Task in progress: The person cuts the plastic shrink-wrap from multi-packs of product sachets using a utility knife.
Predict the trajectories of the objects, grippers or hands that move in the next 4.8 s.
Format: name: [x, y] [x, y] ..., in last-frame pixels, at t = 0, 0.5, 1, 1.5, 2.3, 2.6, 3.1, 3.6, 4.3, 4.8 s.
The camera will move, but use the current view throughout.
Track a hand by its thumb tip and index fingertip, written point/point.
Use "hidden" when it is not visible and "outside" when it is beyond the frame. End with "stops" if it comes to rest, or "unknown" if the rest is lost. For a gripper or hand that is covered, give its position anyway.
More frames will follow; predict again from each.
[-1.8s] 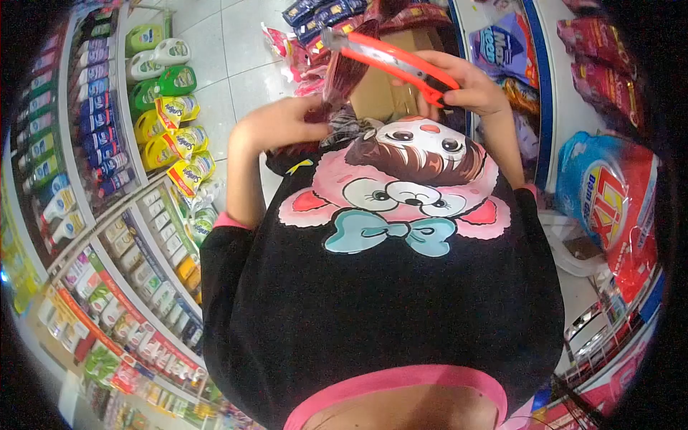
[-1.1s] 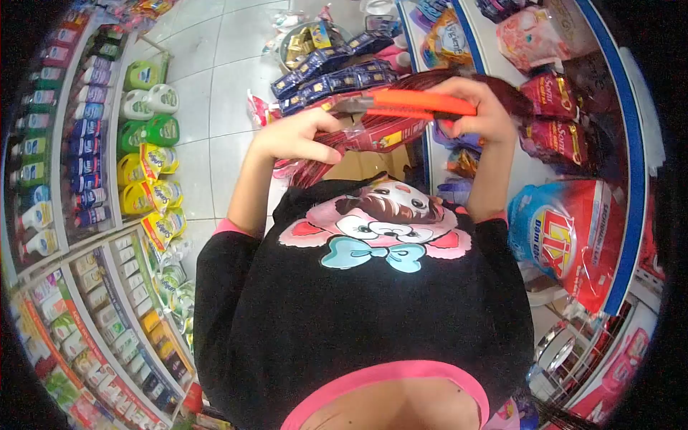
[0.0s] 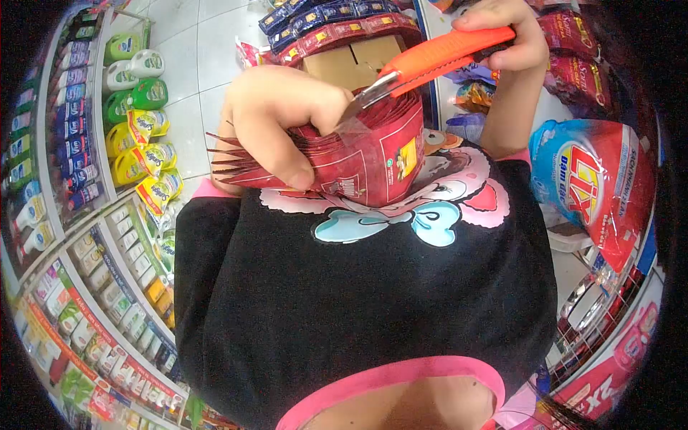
orange utility knife: [435, 59] [435, 78] [444, 79] [460, 79] [470, 77] [481, 72] [465, 78] [469, 79] outside outside
bundle of dark red sachets: [355, 150] [351, 166] [352, 156] [356, 153] [361, 147] [363, 147] [366, 145] [367, 146] [340, 91] [341, 39]
left hand: [299, 182]/[316, 144] [288, 197]/[310, 159] [287, 185]/[306, 147] [285, 185]/[310, 146] [287, 179]/[317, 142] [293, 177]/[316, 137] [289, 172]/[323, 132] [289, 174]/[321, 138] [299, 112]/[324, 81] [382, 120]/[341, 106]
right hand: [494, 74]/[462, 28] [497, 89]/[469, 44] [502, 94]/[484, 50] [538, 98]/[511, 48] [539, 101]/[518, 55] [538, 101]/[517, 56] [543, 105]/[523, 53] [547, 103]/[524, 49] [526, 33]/outside [352, 42]/[341, 16]

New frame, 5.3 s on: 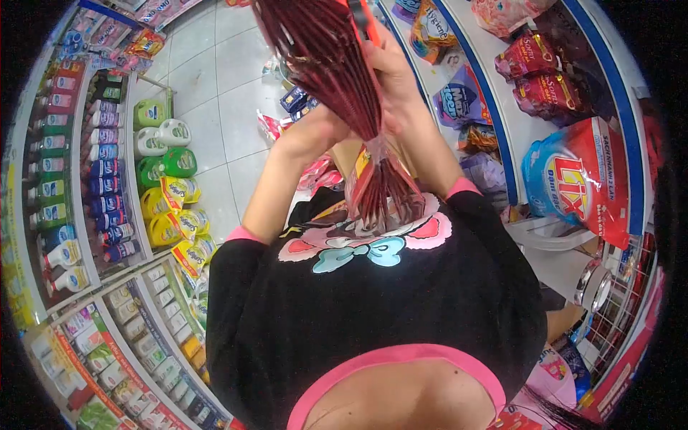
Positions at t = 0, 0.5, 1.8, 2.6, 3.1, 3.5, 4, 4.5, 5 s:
orange utility knife: [363, 18] [455, 60] [316, 174] [305, 195] [302, 196] [303, 201] [304, 202] [319, 200] [293, 201]
bundle of dark red sachets: [344, 91] [311, 72] [168, 146] [167, 167] [169, 164] [163, 173] [163, 172] [160, 176] [157, 188]
clear plastic wrap band: hidden hidden [217, 162] [202, 184] [203, 184] [195, 192] [193, 192] [175, 194] [173, 208]
left hand: [317, 123]/[376, 106] [232, 51]/[339, 30] [143, 194]/[171, 87] [141, 214]/[157, 115] [142, 217]/[156, 120] [131, 229]/[149, 121] [139, 229]/[160, 123] [119, 229]/[124, 129] [129, 240]/[126, 144]
right hand: [365, 32]/[338, 8] [456, 91]/[452, 40] [380, 214]/[351, 180] [376, 239]/[340, 204] [366, 234]/[333, 209] [367, 239]/[336, 213] [369, 237]/[334, 212] [380, 232]/[352, 207] [357, 233]/[321, 204]

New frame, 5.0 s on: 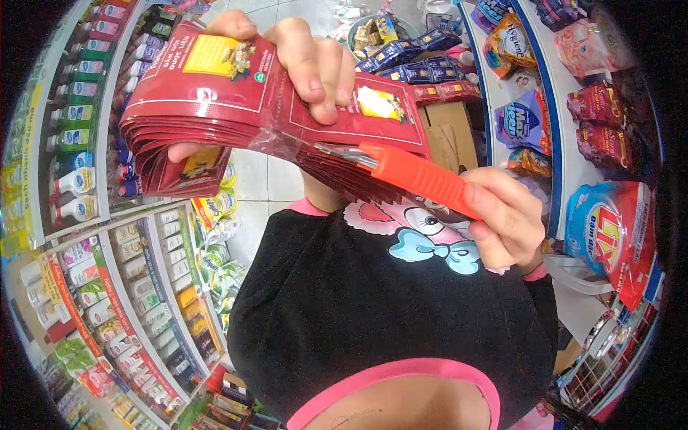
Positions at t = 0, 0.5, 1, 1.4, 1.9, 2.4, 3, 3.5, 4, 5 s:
orange utility knife: [414, 175] [406, 187] [419, 185] [456, 163] [455, 177] [472, 170] [488, 149] [527, 114] [447, 176] [331, 204]
bundle of dark red sachets: [258, 102] [243, 121] [244, 127] [248, 135] [251, 131] [265, 107] [296, 51] [294, 61] [271, 133] [180, 211]
clear plastic wrap band: [275, 138] [268, 154] [288, 151] [315, 154] [310, 162] [341, 150] [374, 120] [380, 136] [326, 170] [218, 223]
left hand: [176, 171]/[248, 15] [174, 199]/[221, 36] [190, 210]/[195, 44] [208, 226]/[213, 42] [180, 215]/[230, 27] [184, 200]/[326, 1] [224, 146]/[345, 3] [296, 108]/[367, 45] [208, 193]/[328, 55] [159, 264]/[173, 150]
right hand: [467, 230]/[460, 189] [459, 233]/[450, 215] [454, 217]/[453, 215] [485, 206]/[492, 205] [498, 207]/[483, 214] [515, 203]/[503, 201] [529, 195]/[517, 188] [554, 174]/[557, 167] [506, 224]/[493, 190] [416, 232]/[370, 219]

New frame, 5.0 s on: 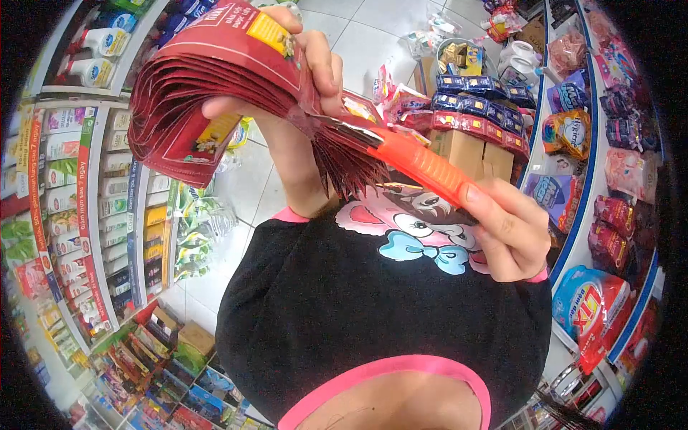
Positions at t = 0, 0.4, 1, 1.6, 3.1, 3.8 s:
orange utility knife: [414, 163] [416, 171] [417, 180] [396, 179] [403, 185] [398, 184]
bundle of dark red sachets: [263, 81] [271, 82] [255, 96] [250, 109] [264, 106] [278, 113]
clear plastic wrap band: [303, 118] [308, 119] [278, 128] [272, 145] stops
left hand: [180, 139]/[314, 10] [177, 149]/[334, 8] [152, 167]/outside [154, 168]/[285, 5] [162, 180]/[319, 6] [212, 136]/[323, 28]
right hand: [473, 225]/[460, 192] [474, 230]/[463, 202] [473, 231]/[467, 213] [465, 236]/[442, 202] [458, 234]/[457, 210] [457, 239]/[452, 211]

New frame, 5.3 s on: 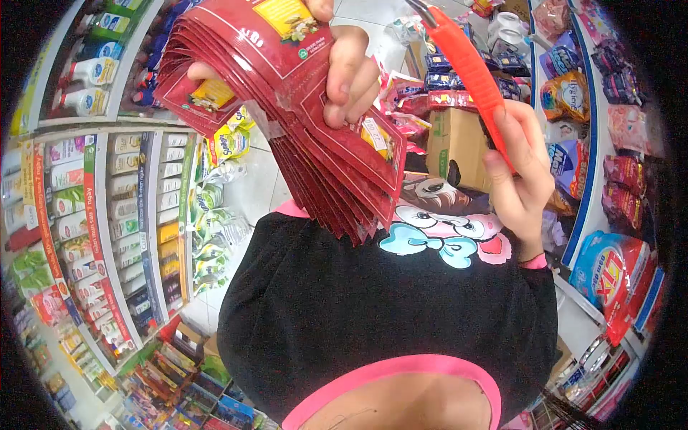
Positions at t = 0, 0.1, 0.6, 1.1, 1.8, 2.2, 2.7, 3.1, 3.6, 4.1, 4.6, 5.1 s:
orange utility knife: [468, 70] [480, 73] [477, 118] [470, 144] stops
bundle of dark red sachets: [288, 97] [298, 92] [371, 54] [500, 72] [514, 126] [563, 136] [571, 145] [558, 143] [547, 146] [550, 160] [553, 176] [561, 187]
clear plastic wrap band: [269, 120] [277, 115] [343, 71] [487, 133] hidden hidden hidden hidden [529, 143] [518, 137] [518, 159] [516, 183]
left hand: [194, 104]/outside [200, 103]/[370, 0] [257, 20]/[418, 2] [484, 77]/[516, 103] [527, 140]/[503, 113] [538, 165]/[556, 144] [550, 153]/[554, 146] [535, 142]/[536, 138] [530, 134]/[526, 133] [516, 126]/[513, 126] [484, 71]/[486, 71] [531, 180]/[529, 177]
right hand: [482, 150]/[485, 106] [484, 153]/[495, 106] [470, 137]/[486, 123] [460, 155]/[473, 151] [531, 119]/[520, 106] [572, 128]/[562, 106] [568, 131]/[554, 125] [557, 130]/[544, 126] [561, 137]/[557, 118] unknown

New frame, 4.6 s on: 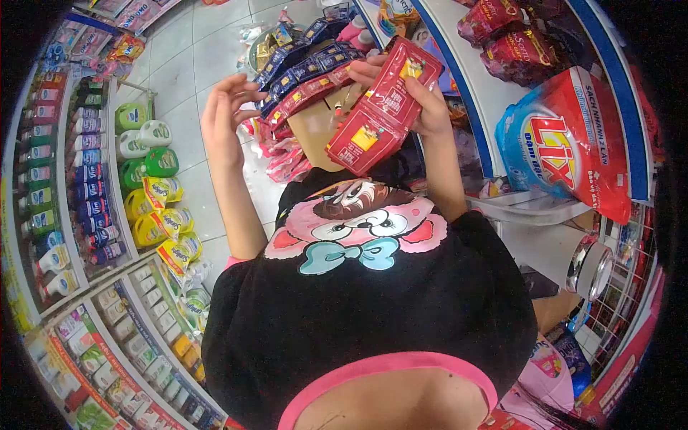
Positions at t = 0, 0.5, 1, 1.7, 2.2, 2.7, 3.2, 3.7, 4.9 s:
bundle of dark red sachets: [387, 105] [407, 107] [409, 119] [448, 137] [450, 146] [487, 156] [391, 139] [372, 146] [362, 150]
clear plastic wrap band: [342, 123] [353, 146] [348, 151] [383, 163] [369, 166] hidden hidden hidden hidden
left hand: [238, 91]/[249, 84] [365, 131]/[368, 128] [344, 131]/[349, 143] [353, 159]/[355, 168] [343, 165]/[341, 170] [302, 138]/[308, 143] [304, 155]/[306, 154] [307, 150]/[312, 148] [327, 147]/[319, 147]
right hand: [410, 77]/[374, 55] [454, 86]/[407, 63] [452, 91]/[426, 84] [509, 148]/[512, 153] [496, 208]/[498, 236] [561, 202]/[544, 220] [377, 123]/[371, 120] [360, 148]/[378, 135] [363, 166]/[373, 159]

